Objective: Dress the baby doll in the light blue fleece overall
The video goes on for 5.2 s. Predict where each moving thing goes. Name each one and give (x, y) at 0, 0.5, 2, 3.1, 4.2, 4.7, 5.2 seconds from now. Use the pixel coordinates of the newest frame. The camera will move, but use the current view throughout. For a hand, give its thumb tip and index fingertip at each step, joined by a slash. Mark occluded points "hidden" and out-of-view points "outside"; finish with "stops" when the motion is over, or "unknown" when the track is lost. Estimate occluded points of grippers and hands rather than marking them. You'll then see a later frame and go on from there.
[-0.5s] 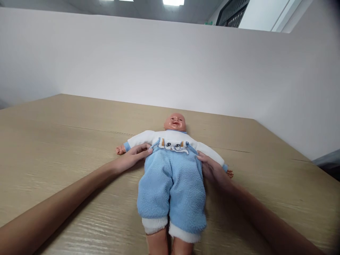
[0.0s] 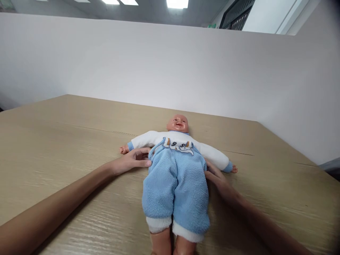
baby doll in white top: (176, 156) (175, 159) (177, 163) (177, 163) (178, 164) (176, 166) (175, 162)
light blue fleece overall: (176, 184) (175, 187) (178, 195) (177, 193) (176, 185) (175, 188) (173, 187)
left hand: (153, 164)/(156, 161) (156, 157)/(158, 154) (156, 158)/(160, 157) (154, 147)/(154, 151) (148, 150)/(150, 150) (138, 148)/(141, 144) (150, 137)/(146, 139)

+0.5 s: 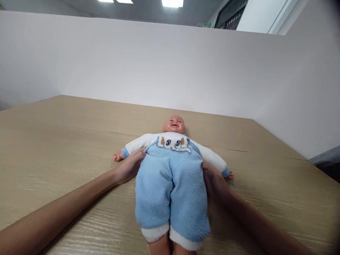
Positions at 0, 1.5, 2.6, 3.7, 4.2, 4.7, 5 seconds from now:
light blue fleece overall: (172, 186) (174, 193) (174, 191) (172, 183) (171, 186) stops
left hand: (152, 156)/(154, 154) (152, 157)/(157, 156) (151, 146)/(151, 150) (145, 149)/(146, 149) (134, 147)/(137, 144) (146, 136)/(143, 139) (151, 133)/(148, 137)

